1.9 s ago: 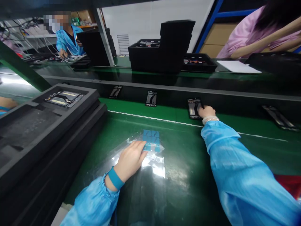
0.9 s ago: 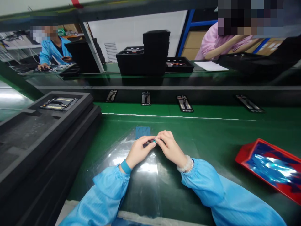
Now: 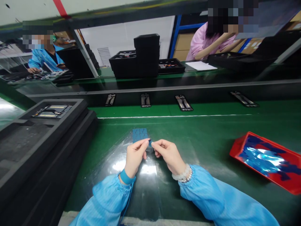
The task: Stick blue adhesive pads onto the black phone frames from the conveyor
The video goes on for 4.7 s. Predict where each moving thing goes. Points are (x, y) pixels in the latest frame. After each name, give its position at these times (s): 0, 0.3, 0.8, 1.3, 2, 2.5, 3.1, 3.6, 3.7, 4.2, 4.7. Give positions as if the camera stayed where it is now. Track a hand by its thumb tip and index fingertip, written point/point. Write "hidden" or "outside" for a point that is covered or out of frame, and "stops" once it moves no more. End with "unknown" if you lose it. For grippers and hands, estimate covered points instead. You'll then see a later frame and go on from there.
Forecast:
black phone frame: (146, 100) (146, 100) (146, 100) (146, 100) (148, 114) (169, 179) (168, 180) (170, 180) (170, 180) (173, 181) (176, 181)
blue adhesive pad: (150, 144) (150, 146) (150, 148) (145, 142) (157, 152) (167, 162) (160, 163) (160, 164) (160, 164) (161, 166) (162, 167)
left hand: (148, 141)/(150, 140) (147, 140)/(149, 140) (149, 143)/(150, 142) (140, 138)/(142, 139) (136, 134)/(131, 129) (162, 162)/(159, 149) (165, 166)/(159, 150) (165, 166)/(163, 151) (165, 166)/(162, 151) (162, 163)/(165, 158) (160, 164)/(163, 160)
right hand: (151, 143)/(154, 147) (152, 144)/(157, 152) (151, 146)/(155, 153) (147, 140)/(150, 146) (154, 130)/(163, 108) (171, 160)/(171, 164) (165, 161)/(167, 168) stops

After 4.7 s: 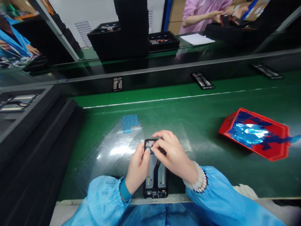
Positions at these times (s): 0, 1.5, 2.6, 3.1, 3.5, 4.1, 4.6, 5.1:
left hand: (149, 148)/(153, 144) (147, 152)/(149, 143) (152, 159)/(146, 136) (152, 155)/(146, 134) (151, 157)/(145, 136) (148, 150)/(144, 134) (148, 147)/(145, 137) (149, 151)/(144, 134)
right hand: (154, 147)/(156, 152) (156, 153)/(155, 137) (155, 150)/(156, 138) (155, 153)/(151, 151) (151, 153)/(149, 154) unknown

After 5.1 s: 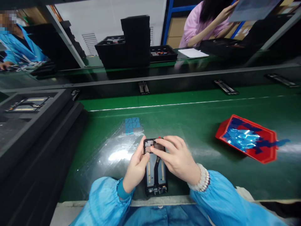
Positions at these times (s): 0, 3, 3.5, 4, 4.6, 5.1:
black phone frame: (155, 167) hidden hidden (208, 86) stops
black phone frame: (143, 88) (143, 88) (143, 88) (172, 149) (166, 137) (166, 137)
left hand: (151, 152)/(145, 136) outside outside (107, 159)/(111, 148) (133, 134)/(131, 127) (132, 135)/(132, 124)

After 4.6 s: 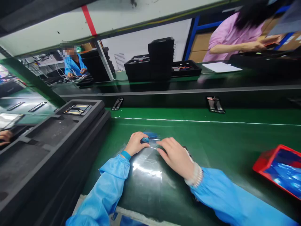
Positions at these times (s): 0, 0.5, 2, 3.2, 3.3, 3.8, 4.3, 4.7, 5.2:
black phone frame: (188, 154) (188, 154) (191, 172) (176, 183) (176, 183) (177, 185) stops
blue adhesive pad: hidden (155, 147) hidden (175, 163) stops
left hand: (149, 146)/(149, 138) (150, 146)/(150, 135) (166, 160)/(167, 163) (172, 164)/(175, 156) (172, 164)/(175, 156) (173, 165)/(177, 157) stops
right hand: (159, 149)/(157, 143) (157, 144)/(156, 148) (190, 183)/(206, 164) (179, 162)/(181, 169) (179, 162)/(181, 169) (180, 162)/(181, 169) (180, 163)/(181, 169) (180, 163)/(179, 168) (179, 165)/(177, 167)

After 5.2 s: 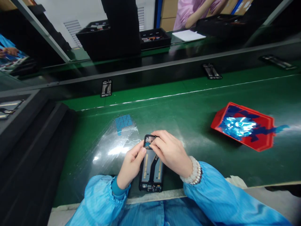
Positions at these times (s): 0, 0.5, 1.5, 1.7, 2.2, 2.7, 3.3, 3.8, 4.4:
black phone frame: (152, 164) (150, 165) (153, 165) (151, 168) (152, 171) (149, 173) (149, 173) (149, 170) (148, 167)
blue adhesive pad: (148, 145) (147, 145) (148, 147) (149, 149) (149, 150) (149, 150) (147, 149) (161, 148) hidden
right hand: (152, 144)/(151, 145) (152, 145)/(152, 146) (152, 145)/(155, 138) (154, 147)/(153, 139) (152, 146)/(154, 142) (153, 147)/(153, 141) (149, 152)/(147, 152) (171, 146)/(168, 148) (198, 144)/(190, 138)

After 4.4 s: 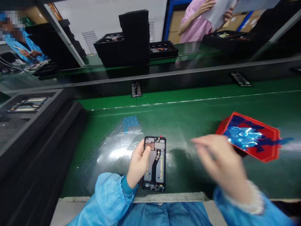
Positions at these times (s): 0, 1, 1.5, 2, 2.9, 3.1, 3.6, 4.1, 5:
black phone frame: (154, 163) (153, 158) (175, 83) (178, 83) stops
black phone frame: (136, 89) (136, 89) (136, 89) (142, 84) (160, 127) (161, 128) (161, 128) (161, 128) (172, 142)
blue adhesive pad: hidden (126, 130) (126, 130) (126, 130) (126, 130) (126, 130) (125, 130) (142, 143) hidden
left hand: (151, 146)/(151, 138) (143, 142)/(147, 136) unknown
right hand: (202, 147)/(194, 141) (166, 167)/(163, 167) (175, 85)/(178, 85) (145, 88)/(149, 86) (150, 142)/(148, 129) (130, 128)/(128, 128) (124, 128)/(124, 132) (147, 146)/(143, 148) (169, 152)/(179, 134)

